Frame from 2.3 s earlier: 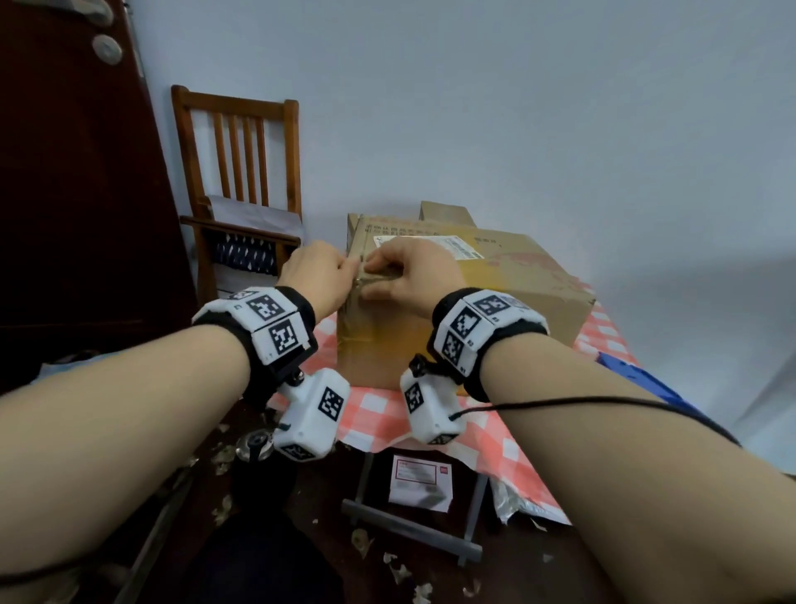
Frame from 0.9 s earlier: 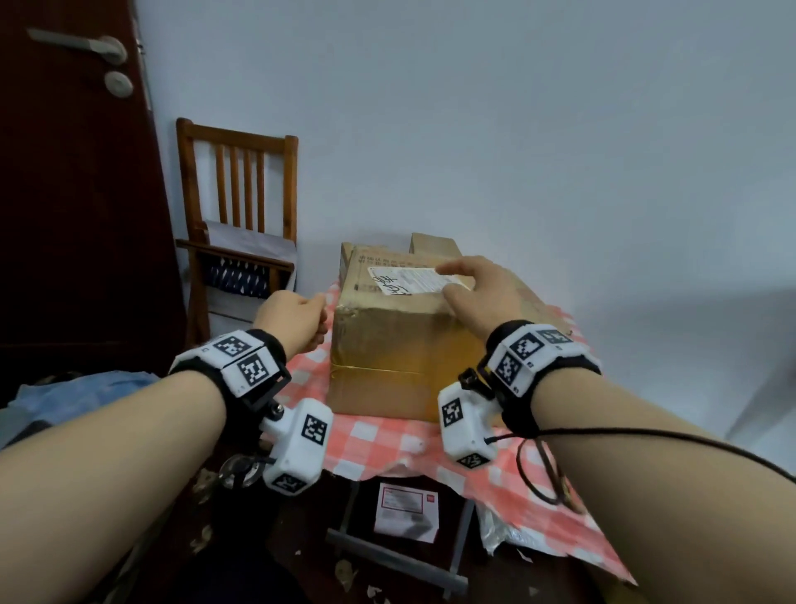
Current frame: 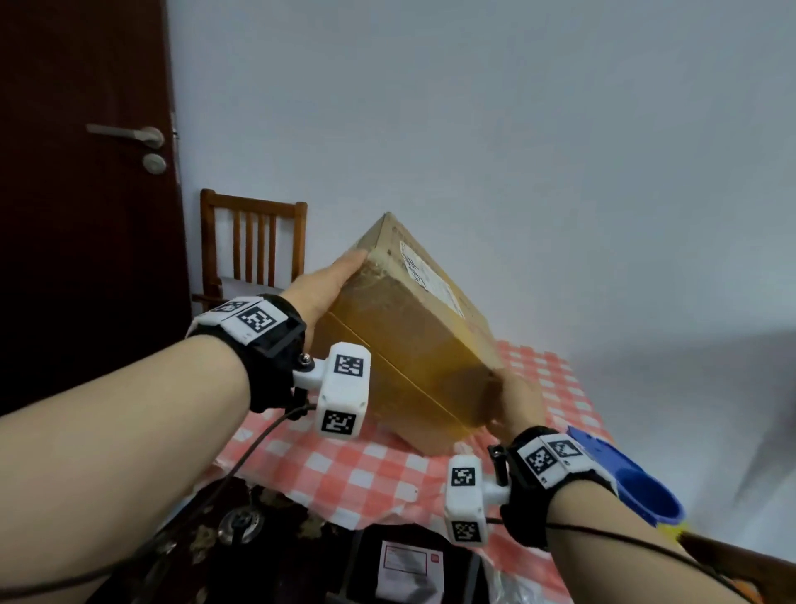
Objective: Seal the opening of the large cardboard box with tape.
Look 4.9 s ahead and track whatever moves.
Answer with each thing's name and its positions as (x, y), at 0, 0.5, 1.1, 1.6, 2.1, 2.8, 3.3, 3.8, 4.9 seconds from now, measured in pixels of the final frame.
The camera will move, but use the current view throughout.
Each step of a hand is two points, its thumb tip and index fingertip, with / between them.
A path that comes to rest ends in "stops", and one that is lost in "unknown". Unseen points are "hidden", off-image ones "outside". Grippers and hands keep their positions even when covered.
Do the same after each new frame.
large cardboard box: (404, 334) (423, 312) (457, 326) (479, 321) (484, 330) (491, 359) (417, 384) (411, 377) (404, 384)
left hand: (382, 243)/(357, 289) (454, 269)/(397, 287) (466, 295)/(386, 295) (455, 277)/(449, 262) (521, 382)/(498, 336) (407, 285)/(389, 305) (362, 308)/(366, 294) (494, 366)/(497, 335) (347, 339)/(329, 308)
right hand: (485, 369)/(490, 380) (471, 266)/(474, 258) (521, 266)/(541, 299) (565, 308)/(571, 335) (561, 312)/(568, 317) (610, 304)/(585, 343) (520, 367)/(500, 372) (513, 374)/(515, 358) (428, 350)/(432, 348)

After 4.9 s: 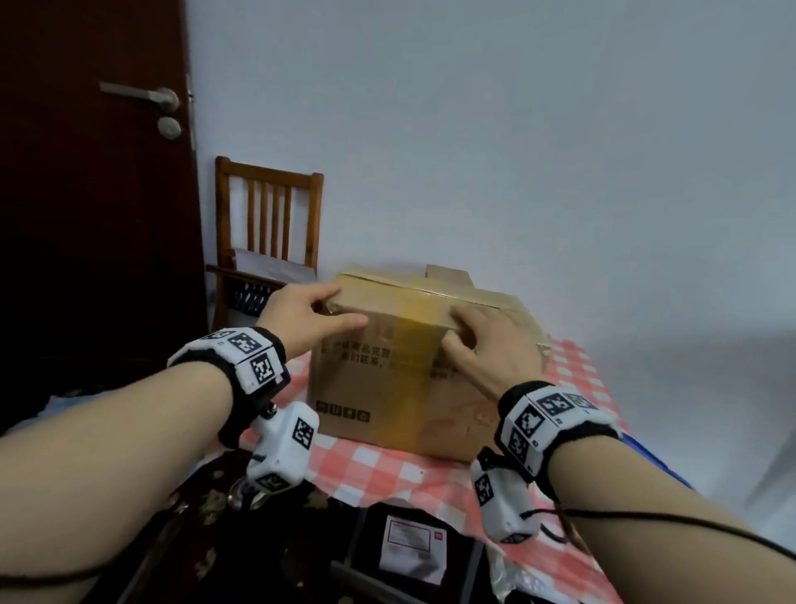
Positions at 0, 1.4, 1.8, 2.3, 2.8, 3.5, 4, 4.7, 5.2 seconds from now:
large cardboard box: (420, 364) (431, 351) (439, 356) (440, 369) (421, 360) stops
blue tape dispenser: (649, 457) (649, 457) (649, 457) (649, 457) (668, 489) (709, 480) (681, 465) (717, 482) (700, 487)
strip of clear tape: hidden hidden hidden hidden hidden hidden hidden (555, 390) (597, 394)
left hand: (363, 313)/(344, 281) (377, 299)/(369, 279) (369, 291)/(371, 297) (463, 320)/(478, 281) (584, 403)/(606, 398) (565, 389)/(567, 424) (593, 395)/(588, 420) (557, 364)/(553, 381) (619, 363)/(589, 370)
right hand: (448, 330)/(451, 328) (489, 298)/(488, 322) (479, 300)/(472, 328) (614, 396)/(601, 357) (632, 500)/(661, 512) (694, 422)/(696, 469) (672, 405)/(664, 452) (671, 407)/(709, 462) (666, 419)/(711, 469)

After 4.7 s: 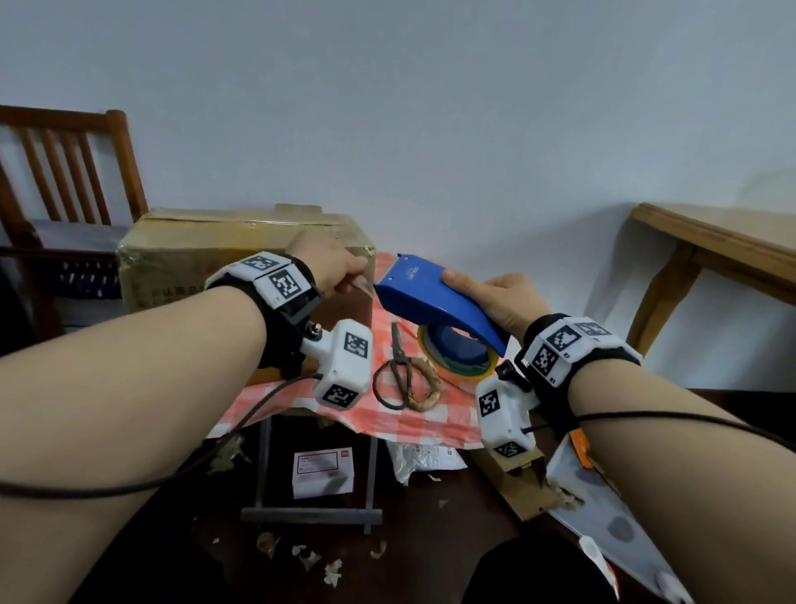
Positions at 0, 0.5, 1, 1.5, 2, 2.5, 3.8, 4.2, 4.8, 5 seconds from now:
blue tape dispenser: (445, 311) (456, 326) (444, 341) (427, 359) stops
strip of clear tape: (366, 285) (395, 279) (394, 260) (374, 262) (265, 250) (155, 219) (108, 255) (119, 254) (127, 257) (128, 257)
left hand: (365, 262)/(362, 277) (404, 248)/(389, 260) (395, 250)/(399, 263) (371, 249)/(375, 257) (214, 236)/(249, 223) (118, 248)/(98, 250) (100, 265)/(100, 260) (109, 271)/(107, 263) (119, 270)/(103, 253) (114, 271)/(101, 253)
right hand: (443, 273)/(469, 308) (449, 287)/(484, 317) (455, 352)/(460, 361) (406, 222)/(380, 258) (276, 247)/(291, 253) (193, 219)/(195, 219) (103, 245)/(106, 243) (113, 232)/(117, 212) (125, 231)/(108, 214) (125, 233)/(109, 215)

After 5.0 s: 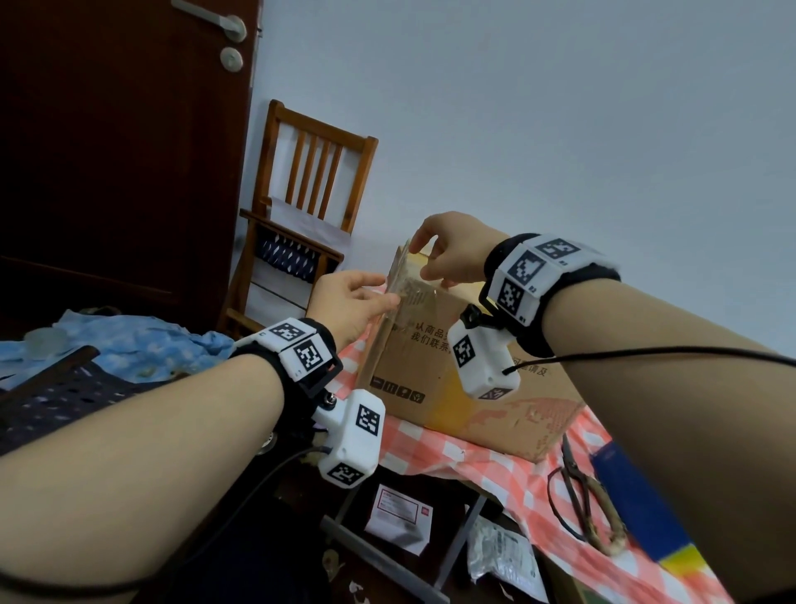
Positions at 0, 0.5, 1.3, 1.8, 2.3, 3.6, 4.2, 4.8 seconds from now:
left hand: (397, 295)/(385, 273) (404, 301)/(391, 288) (405, 294)/(394, 296) (394, 307)/(391, 297) (387, 293)/(387, 295) (404, 270)/(396, 278) (399, 271)/(393, 280) (398, 274)/(401, 279)
right hand: (424, 269)/(411, 247) (429, 266)/(409, 250) (421, 266)/(418, 264) (399, 300)/(421, 284) (400, 302)/(415, 272) (408, 308)/(419, 265) (408, 307)/(415, 272) (408, 294)/(414, 276)

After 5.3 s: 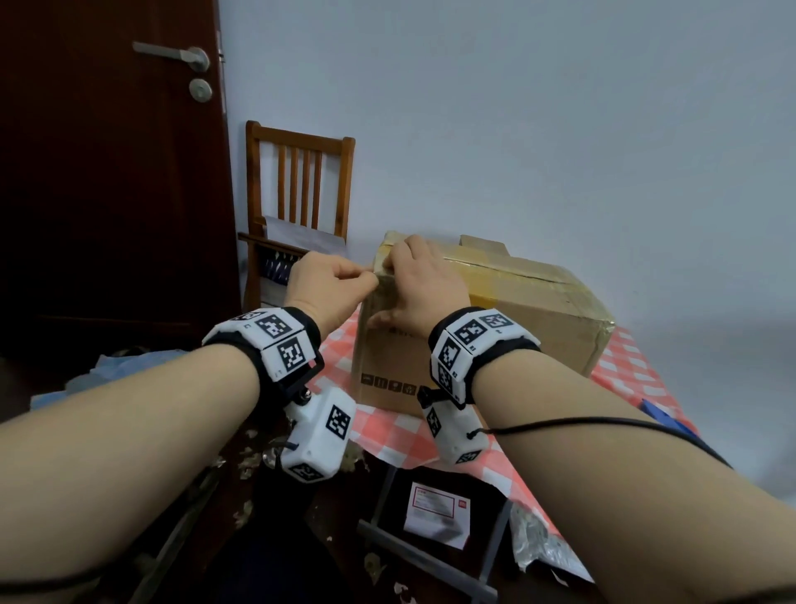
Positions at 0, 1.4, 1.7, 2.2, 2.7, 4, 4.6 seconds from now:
left hand: (373, 275)/(374, 268) (379, 297)/(370, 273) (376, 297)/(368, 283) (373, 300)/(356, 318) (388, 274)/(375, 278) (376, 290)/(370, 285) (382, 308)/(365, 318)
right hand: (367, 315)/(388, 256) (375, 312)/(386, 260) (379, 288)/(387, 265) (374, 304)/(387, 264) (388, 302)/(388, 264) (375, 297)/(387, 260) (362, 274)/(381, 251)

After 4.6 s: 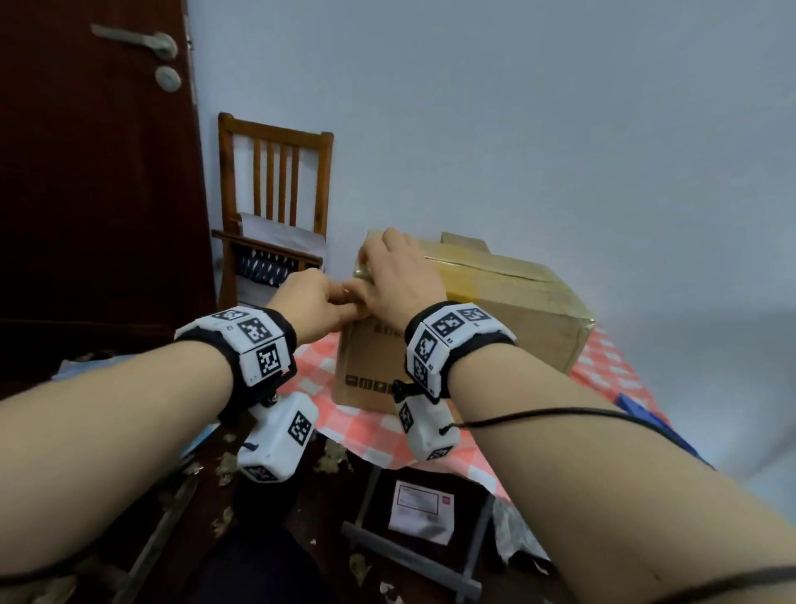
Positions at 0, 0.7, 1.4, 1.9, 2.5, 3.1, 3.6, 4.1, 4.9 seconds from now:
left hand: (365, 308)/(348, 319) (351, 304)/(356, 297) (369, 272)/(360, 276) (364, 300)/(358, 293) (361, 286)/(355, 296) (362, 249)/(350, 275) (365, 254)/(350, 289) (353, 297)/(349, 286) (350, 299)/(351, 307)
right hand: (344, 274)/(363, 251) (359, 292)/(360, 261) (387, 292)/(371, 283) (352, 321)/(371, 259) (363, 299)/(366, 261) (363, 303)/(372, 271) (360, 303)/(372, 273) (363, 298)/(372, 267) (349, 269)/(374, 277)

